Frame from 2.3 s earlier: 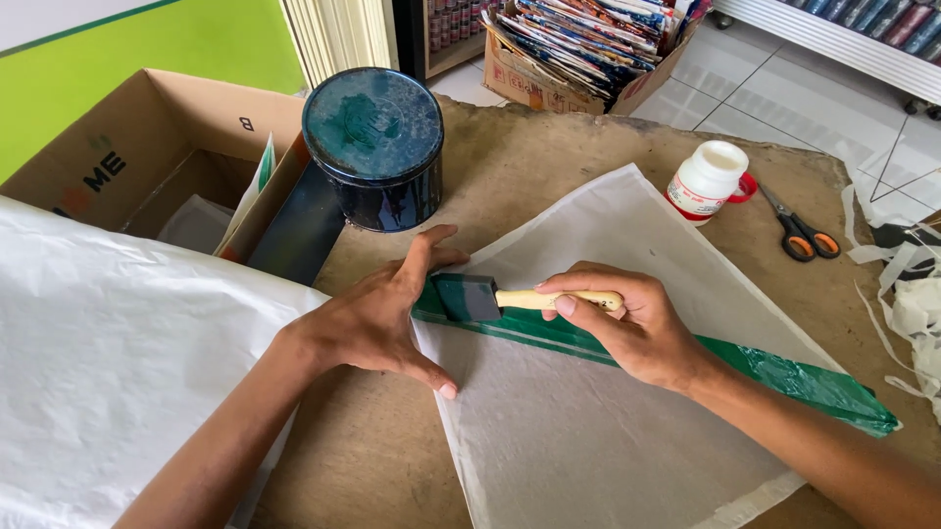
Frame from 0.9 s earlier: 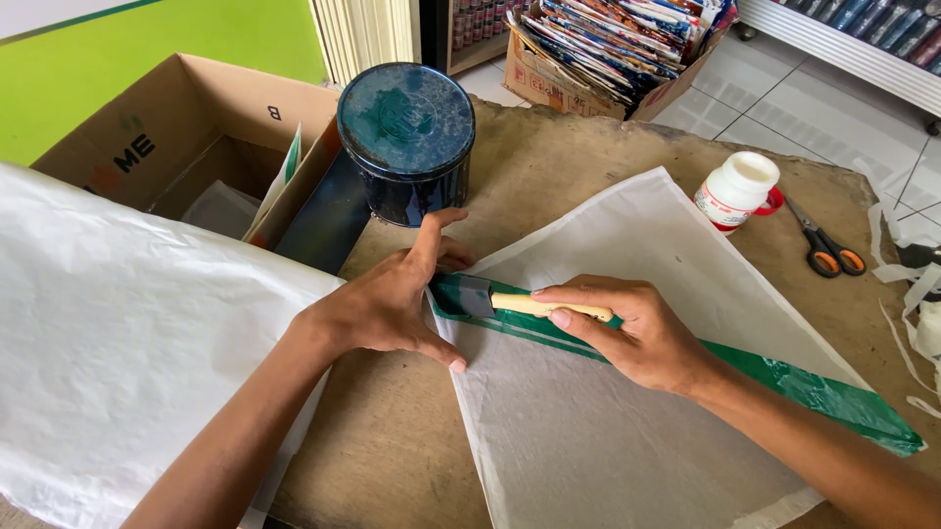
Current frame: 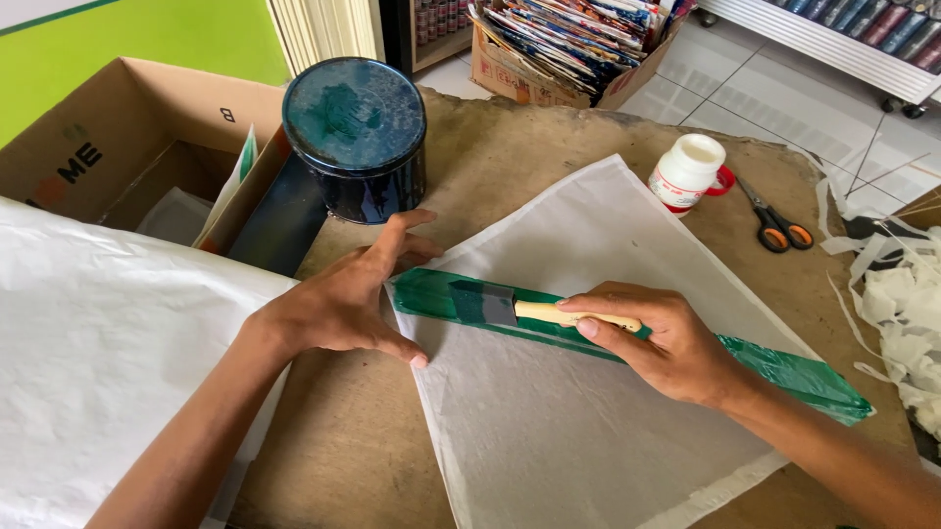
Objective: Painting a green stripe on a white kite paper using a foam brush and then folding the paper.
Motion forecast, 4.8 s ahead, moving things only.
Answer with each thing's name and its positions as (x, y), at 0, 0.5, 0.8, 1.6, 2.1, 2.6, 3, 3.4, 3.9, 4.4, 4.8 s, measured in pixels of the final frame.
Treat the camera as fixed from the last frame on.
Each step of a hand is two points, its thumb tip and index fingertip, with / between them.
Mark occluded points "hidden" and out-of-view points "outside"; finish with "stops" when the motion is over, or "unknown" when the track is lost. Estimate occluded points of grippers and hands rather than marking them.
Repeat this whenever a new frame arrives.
foam brush with wooden handle: (532, 310) (592, 328) (633, 342) (696, 361) (725, 361) (760, 372) (771, 373) (775, 374) (817, 382) stops
white kite with green stripe: (603, 353) (607, 351) (605, 353) (621, 353) (613, 348) (614, 348) (625, 346) stops
left hand: (425, 373)/(437, 224) (424, 373)/(444, 233) (420, 375)/(466, 240) (524, 392)/(570, 264) (520, 392)/(568, 264) (521, 393)/(569, 265) (576, 403)/(622, 278) (685, 432)/(708, 277) (689, 435)/(708, 280) (689, 436)/(724, 286) (682, 438)/(724, 285)
right hand: (584, 326)/(559, 309) (646, 348)/(620, 328) (692, 369)/(661, 341) (757, 391)/(730, 359) (790, 388)/(762, 358) (829, 401)/(799, 365) (839, 403)/(811, 369) (840, 401)/(814, 365) (883, 410)/(858, 377) (874, 400)/(846, 367) (876, 403)/(854, 370)

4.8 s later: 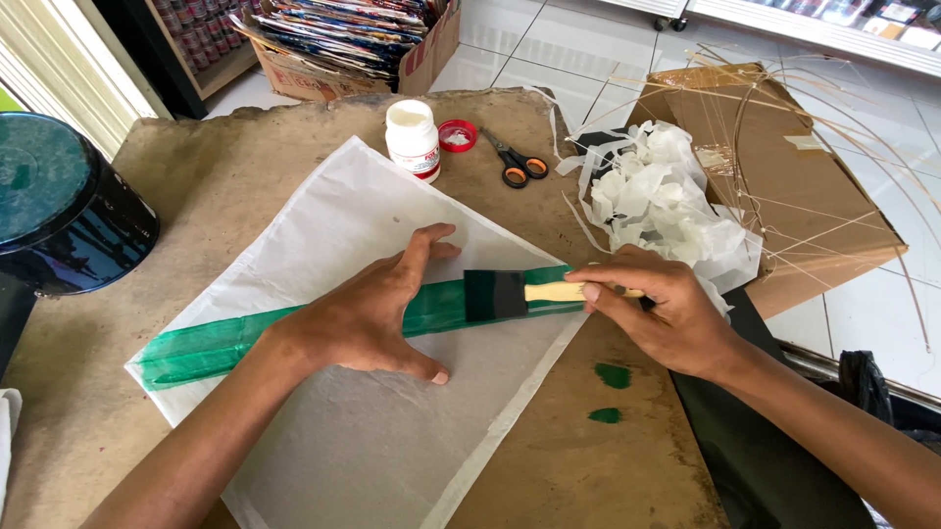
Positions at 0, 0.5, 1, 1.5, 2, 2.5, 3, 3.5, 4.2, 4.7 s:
foam brush with wooden handle: (543, 292) (599, 286) (607, 286) (625, 283) (633, 281) (650, 278) (678, 247) (512, 226) (164, 149) (44, 177)
white kite with green stripe: (375, 320) (376, 320) (378, 320) (379, 320) (360, 319) (354, 316) (351, 319) (405, 309) stops
left hand: (446, 388)/(455, 234) (447, 389)/(482, 245) (517, 371)/(510, 238) (524, 370)/(537, 242) (547, 368)/(549, 245) (545, 371)/(545, 250) (553, 365)/(543, 244) (361, 337)/(350, 278) (133, 321)/(92, 287) (88, 286)/(52, 256)
right hand: (587, 295)/(567, 273) (642, 289)/(624, 267) (647, 288)/(631, 269) (663, 281)/(654, 266) (656, 278)/(647, 268) (679, 276)/(664, 265) (727, 243)/(704, 235) (572, 213)/(547, 209) (222, 140)/(222, 134) (106, 168)/(113, 165)

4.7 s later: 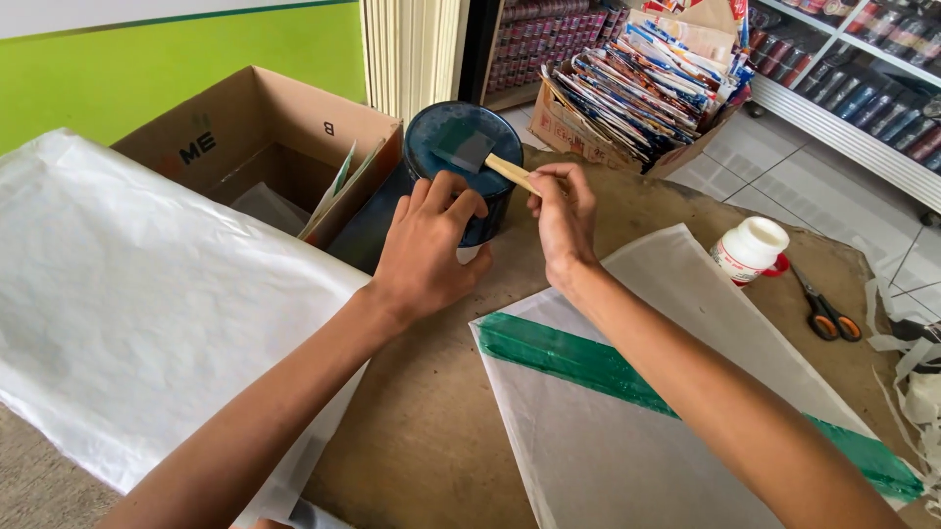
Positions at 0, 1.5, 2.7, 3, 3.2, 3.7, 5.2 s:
white kite with green stripe: (647, 382) (663, 408) (688, 410) (676, 367) (698, 368) (700, 367) (375, 34)
left hand: (481, 249)/(479, 220) (570, 291)/(563, 299) (559, 227)/(575, 274) (537, 247)/(562, 280) (535, 222)/(578, 278) (572, 303)/(585, 294) (331, 57)/outside
right hand: (533, 174)/(532, 172) (774, 322)/(767, 303) (647, 271)/(626, 258) (683, 228)/(663, 220) (714, 217)/(693, 211) (724, 220)/(688, 211) outside

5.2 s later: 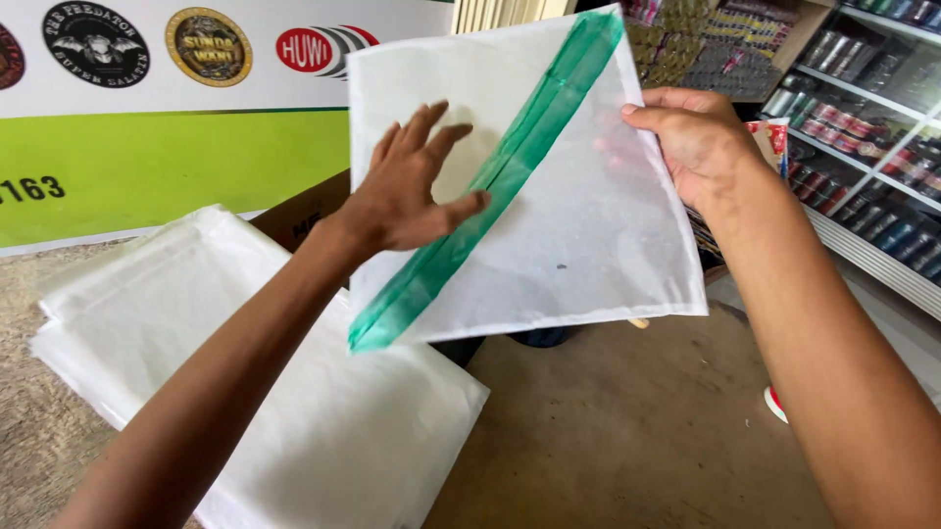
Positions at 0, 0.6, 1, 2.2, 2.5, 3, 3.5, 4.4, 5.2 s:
white kite with green stripe: (507, 173) (480, 128) (480, 110) (416, 199) (420, 206) (400, 217) (390, 239) (394, 261) (393, 265)
left hand: (485, 197)/(472, 124) (421, 259)/(411, 183) (423, 259)/(411, 190) (361, 289)/(350, 300) (367, 288)/(355, 298) (358, 289)/(350, 294) (355, 290)/(345, 292) (347, 290)/(337, 294) (370, 297)/(355, 302)
right hand: (617, 115)/(625, 105) (582, 74)/(586, 59) (572, 81)/(573, 69) (452, 144)/(459, 135) (453, 144)/(461, 138) (427, 172)/(433, 180) (414, 204)/(419, 212) (426, 243)/(433, 240) (397, 281)/(402, 283)

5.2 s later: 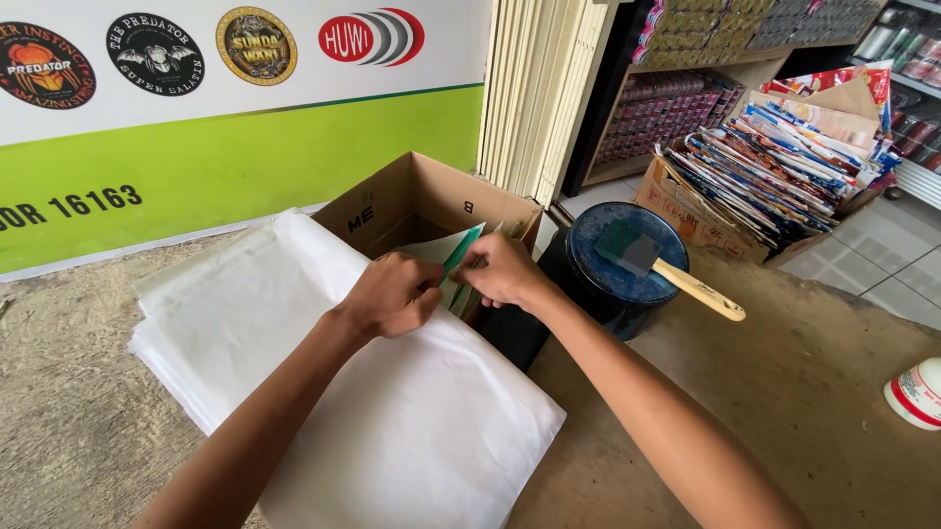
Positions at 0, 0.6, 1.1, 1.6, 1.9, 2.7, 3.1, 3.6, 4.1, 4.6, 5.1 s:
plain white sheet of kite paper: (360, 375) (360, 375) (360, 375) (366, 376) (366, 374) (428, 320) (436, 293) (445, 275) (442, 278) (463, 271) (472, 264)
left hand: (430, 296)/(415, 302) (439, 303)/(437, 307) (452, 309)/(455, 303) (428, 352)/(433, 308) (436, 328)/(438, 306) (411, 348)/(416, 320) (421, 268)/(439, 248) (431, 219)/(436, 212) (420, 217)/(426, 212) (448, 253)/(436, 254) (450, 338)/(458, 322)
right hand: (455, 276)/(460, 278) (440, 340)/(445, 305) (446, 345)/(454, 298) (463, 316)/(465, 294) (433, 366)/(444, 322) (475, 303)/(476, 288) (426, 277)/(450, 249) (502, 239)/(495, 227) (469, 246)/(473, 228) (464, 190)/(474, 194) (477, 155)/(474, 161)

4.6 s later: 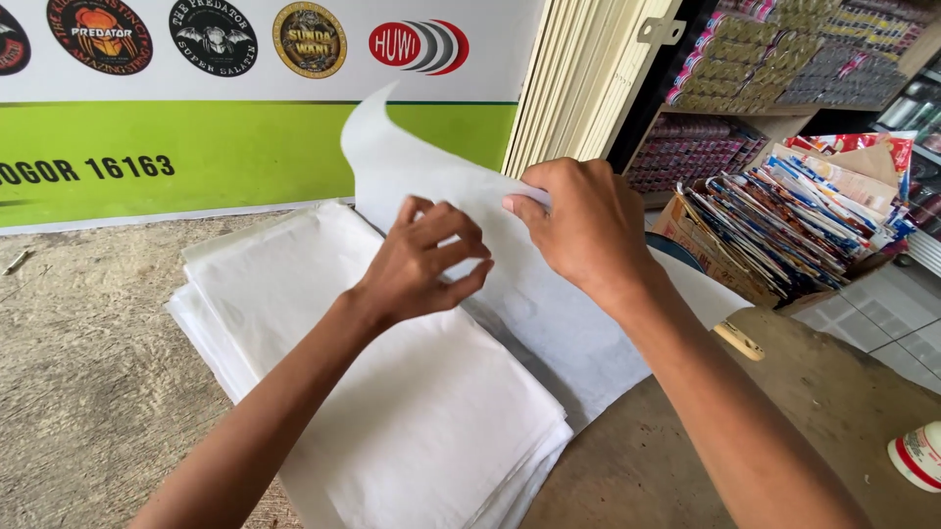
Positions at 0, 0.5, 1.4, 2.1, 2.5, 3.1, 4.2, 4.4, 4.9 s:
plain white sheet of kite paper: (518, 279) (525, 274) (563, 235) (659, 233) (777, 278) outside outside outside outside
left hand: (494, 261)/(482, 261) (478, 343)/(487, 329) (479, 342)/(471, 332) (436, 181)/(362, 160) (453, 122)/(458, 102) (630, 211)/(642, 170) (829, 393)/(814, 392) (750, 387)/(737, 387) (759, 420)/(761, 427)
right hand: (519, 203)/(527, 209) (535, 172)/(530, 177) (614, 77)/(617, 78) (801, 20)/(796, 28) outside outside outside outside outside

